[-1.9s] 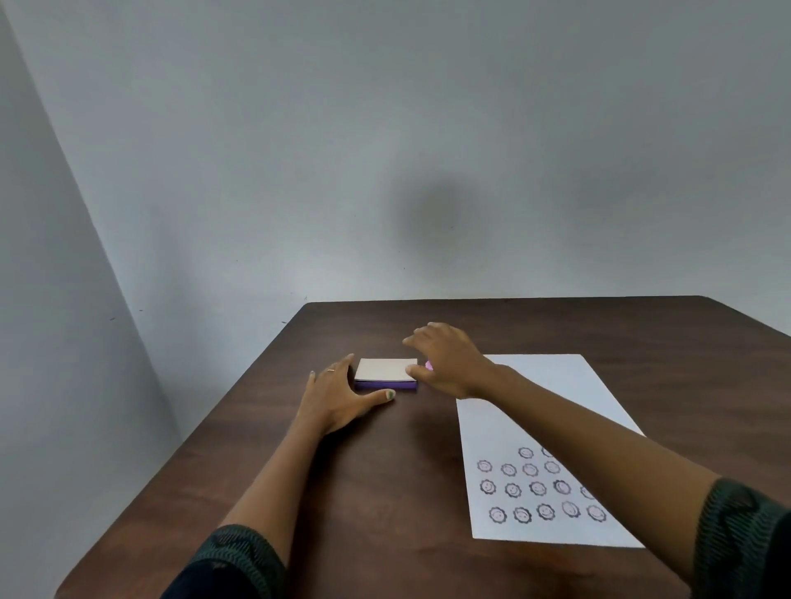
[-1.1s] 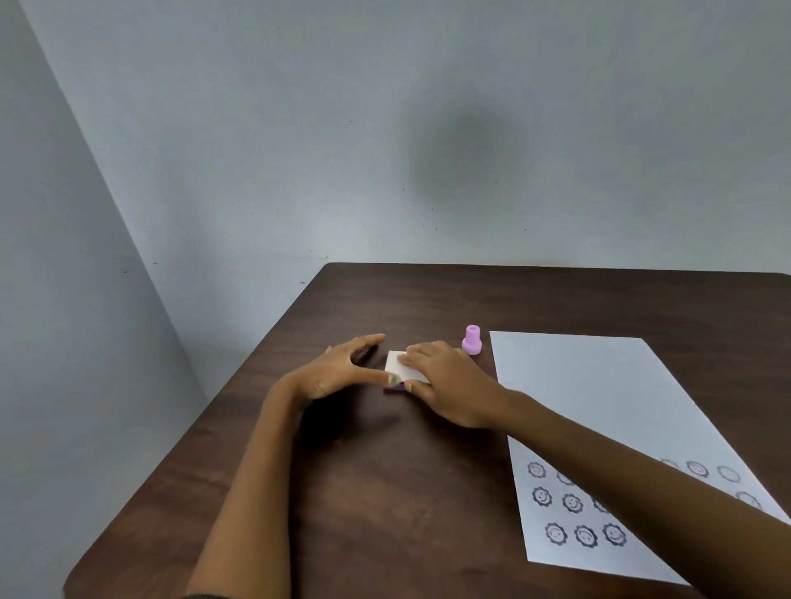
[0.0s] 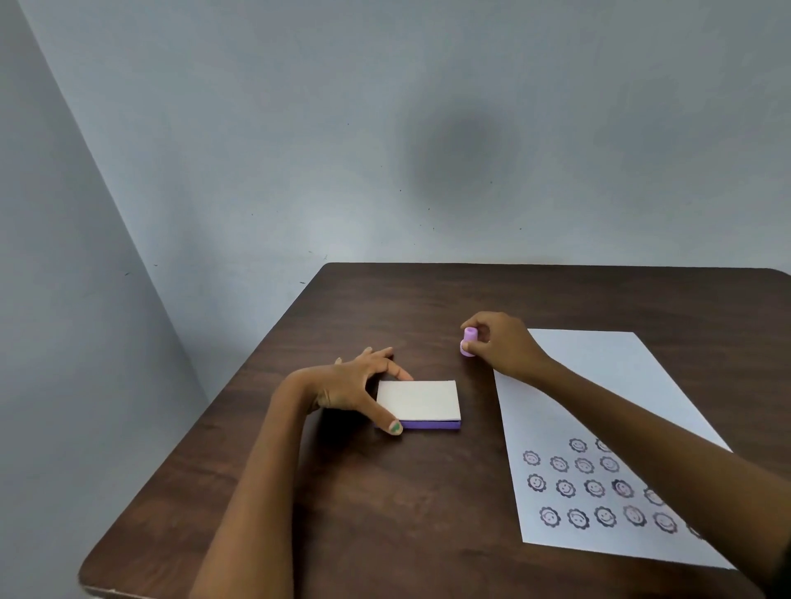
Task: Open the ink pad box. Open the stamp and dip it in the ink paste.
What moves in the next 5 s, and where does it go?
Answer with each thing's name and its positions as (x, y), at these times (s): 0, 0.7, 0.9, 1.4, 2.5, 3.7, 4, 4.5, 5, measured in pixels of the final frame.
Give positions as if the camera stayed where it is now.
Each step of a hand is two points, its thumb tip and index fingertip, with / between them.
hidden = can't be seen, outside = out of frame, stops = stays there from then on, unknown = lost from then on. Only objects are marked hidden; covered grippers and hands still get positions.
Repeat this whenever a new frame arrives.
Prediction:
purple ink pad box with white lid: (419, 405) (420, 404) (419, 403) (417, 404) (416, 384) (415, 390) (418, 389) (393, 380) (393, 380)
small pink stamp: (470, 342) (480, 387) (477, 389) (477, 389) (477, 389) (477, 389) (481, 388) (492, 363) (507, 343)
left hand: (398, 433)/(414, 386) (399, 431)/(412, 387) (396, 434)/(410, 386) (392, 437)/(413, 383) (398, 418)/(387, 342) (387, 423)/(397, 372) (390, 420)/(400, 371) (476, 382)/(462, 338) (500, 354)/(492, 327)
right hand: (465, 338)/(465, 335) (460, 387)/(464, 363) (440, 400)/(433, 367) (439, 412)/(420, 379) (435, 330)/(424, 334) (466, 356)/(458, 356) (470, 387)/(464, 368) (490, 355)/(490, 338) (512, 334)/(497, 341)

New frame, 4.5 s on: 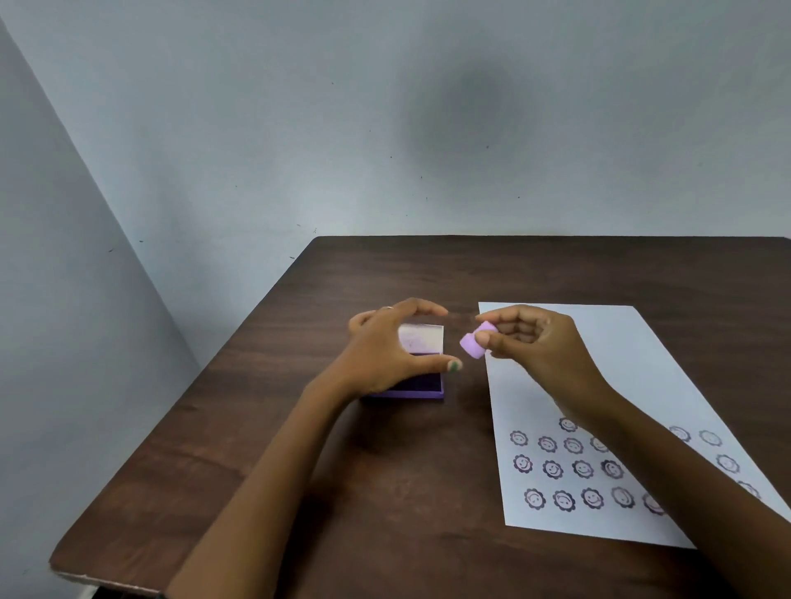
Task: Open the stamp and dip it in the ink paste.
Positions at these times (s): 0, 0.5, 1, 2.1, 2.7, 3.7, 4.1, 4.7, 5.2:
purple ink pad box with white lid: (419, 379) (419, 379) (419, 379) (419, 379) (419, 379) (403, 376) (390, 379) stops
small pink stamp: (477, 341) (492, 321) (493, 315) (515, 303) (517, 305) (382, 358) (364, 375) stops
stamp cap with yellow smiley: hidden (477, 322) (480, 318) (478, 324) (471, 373) stops
left hand: (461, 361)/(448, 314) (486, 331)/(479, 303) (485, 323)/(482, 296) (480, 325)/(480, 309) (453, 328)/(447, 308) (371, 403)/(372, 342) stops
right hand: (477, 332)/(478, 315) (500, 310)/(484, 318) (503, 316)/(487, 305) (520, 304)/(519, 288) (525, 300)/(520, 287) (388, 358)/(384, 335) (370, 367)/(361, 347) (370, 369)/(358, 350) (375, 370)/(362, 358)

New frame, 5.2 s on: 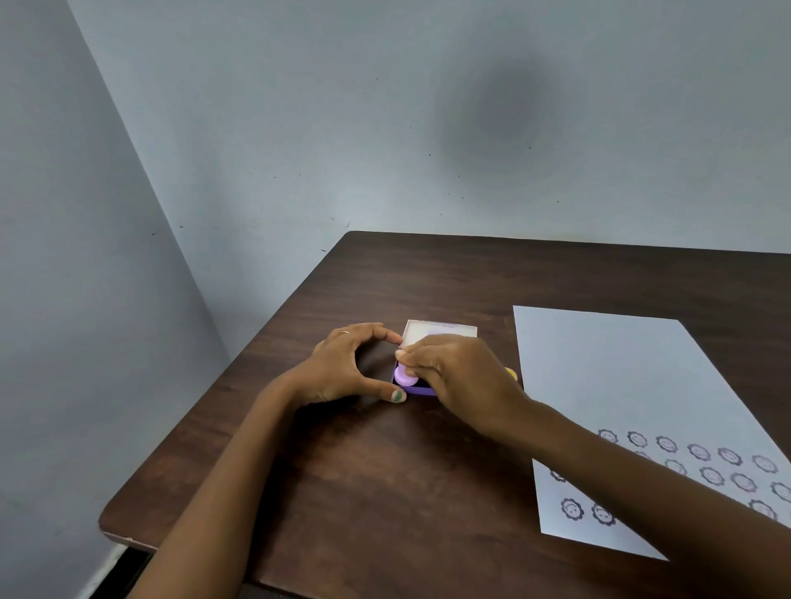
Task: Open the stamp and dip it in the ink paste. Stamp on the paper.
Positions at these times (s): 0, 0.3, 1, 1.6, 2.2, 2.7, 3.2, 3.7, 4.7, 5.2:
purple ink pad box with white lid: (426, 379) (426, 380) (420, 384) (423, 385) (422, 385) (421, 386) (422, 386) (419, 386) (481, 361) (481, 361)
small pink stamp: (405, 373) (406, 372) (405, 373) (406, 372) (405, 373) (405, 373) (405, 373) (404, 371) (558, 325) (611, 342)
left hand: (402, 396)/(405, 338) (403, 395)/(406, 338) (402, 395)/(406, 339) (403, 397)/(407, 340) (402, 397)/(406, 341) (402, 396)/(407, 340) (402, 396)/(407, 340) (403, 395)/(407, 341) (414, 391)/(405, 329) (548, 398)/(532, 327)
right hand: (411, 366)/(398, 352) (414, 361)/(400, 349) (408, 360)/(398, 350) (408, 355)/(399, 344) (411, 352)/(401, 344) (409, 356)/(398, 350) (406, 357)/(398, 352) (402, 362)/(397, 352) (576, 329)/(552, 319) (632, 348)/(615, 317)

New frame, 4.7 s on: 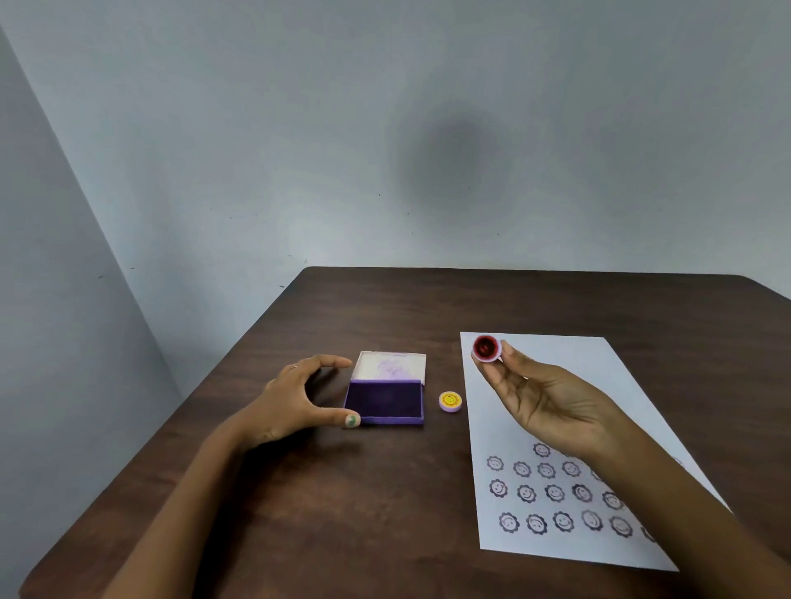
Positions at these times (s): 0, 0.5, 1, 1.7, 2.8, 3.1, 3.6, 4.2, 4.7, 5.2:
small pink stamp: (487, 348) (533, 361) (521, 416) (522, 436) (518, 442) stops
left hand: (361, 420)/(355, 361) (481, 417)/(468, 352) (522, 504)/(506, 390) (519, 501)/(510, 391) stops
right hand: (501, 351)/(482, 343) (549, 366)/(536, 339) (524, 416)/(513, 391) (528, 434)/(514, 402) (524, 444)/(513, 419) stops

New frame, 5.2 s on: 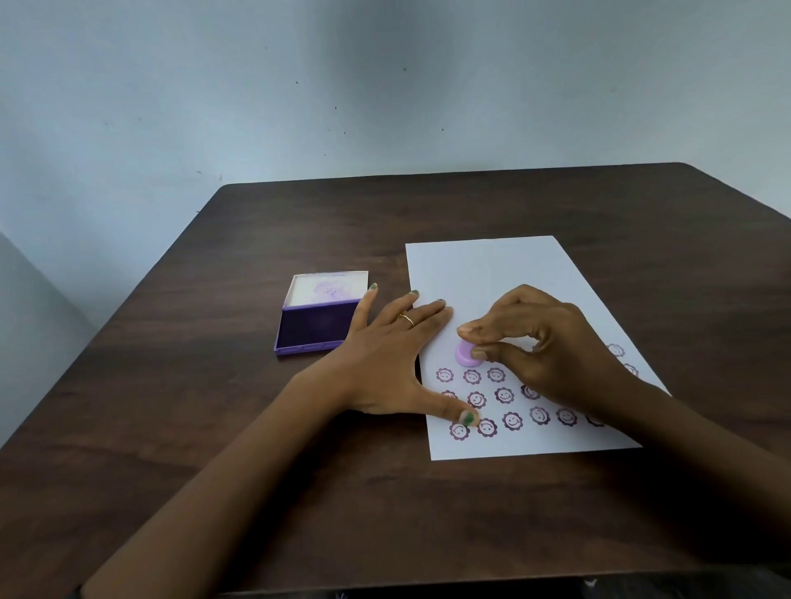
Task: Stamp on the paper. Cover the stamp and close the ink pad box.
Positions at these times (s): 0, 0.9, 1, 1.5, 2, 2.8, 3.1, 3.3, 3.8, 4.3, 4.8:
small pink stamp: (468, 351) (517, 221) (502, 204) (493, 232) (481, 237) (457, 263) (456, 271) (455, 272) (452, 274) (453, 275) (406, 322)
stamp cap with yellow smiley: hidden (396, 316) (396, 316) (396, 311) (404, 265) (419, 262) (426, 268) (424, 268) (428, 272) hidden hidden
left hand: (465, 405)/(455, 304) (448, 317)/(435, 274) (429, 299)/(418, 271) (410, 306)/(403, 294) (413, 263)/(402, 255) (419, 270)/(414, 249) (426, 277)/(420, 252) (427, 277)/(418, 253) (427, 283)/(418, 257) (433, 288)/(413, 241) (322, 340)/(273, 251)
right hand: (475, 351)/(467, 328) (541, 222)/(529, 207) (521, 205)/(517, 192) (501, 232)/(500, 219) (487, 237)/(485, 225) (461, 260)/(455, 239) (461, 269)/(449, 246) (457, 271)/(448, 246) (445, 275)/(444, 251) (452, 265)/(458, 241) (412, 306)/(405, 286)

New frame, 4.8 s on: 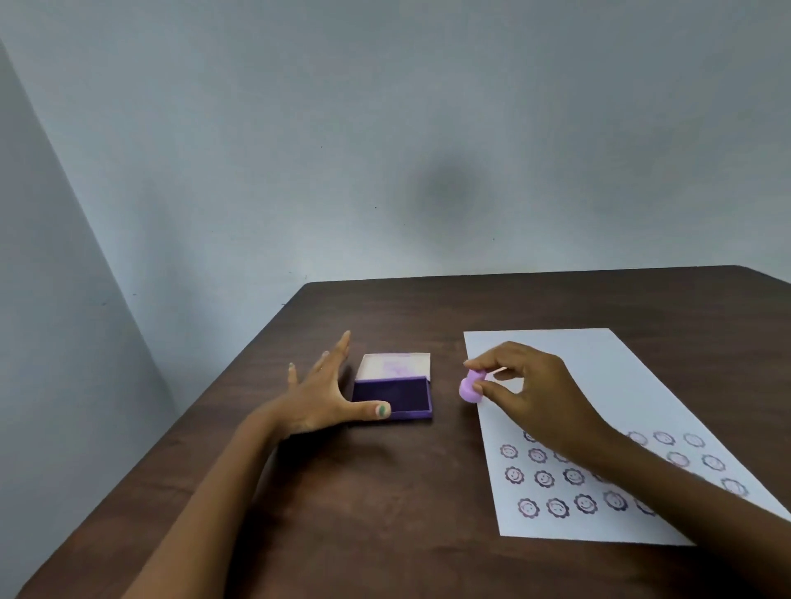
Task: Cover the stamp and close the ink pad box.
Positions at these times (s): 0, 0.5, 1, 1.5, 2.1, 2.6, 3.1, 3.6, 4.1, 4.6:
purple ink pad box with white lid: (393, 389) (393, 389) (393, 389) (379, 393) (377, 391) (371, 392) (350, 404) (357, 404) (361, 406) (364, 405)
small pink stamp: (472, 385) (444, 388) stops
left hand: (391, 407)/(350, 331) (392, 426)/(362, 339) (393, 419)/(362, 340) (392, 414)/(358, 337) (391, 416)/(353, 329) (388, 415)/(349, 329) (385, 428)/(387, 376) (380, 427)/(385, 379) (374, 427)/(381, 372) (372, 422)/(378, 367)
right hand: (474, 380)/(467, 362) (448, 358)/(451, 321) (405, 329)/(411, 333) (394, 346)/(396, 352) (397, 334)/(392, 338) (380, 346)/(369, 348) (391, 405)/(369, 386) (386, 409)/(373, 396) (386, 407)/(380, 394) (393, 411)/(386, 407)

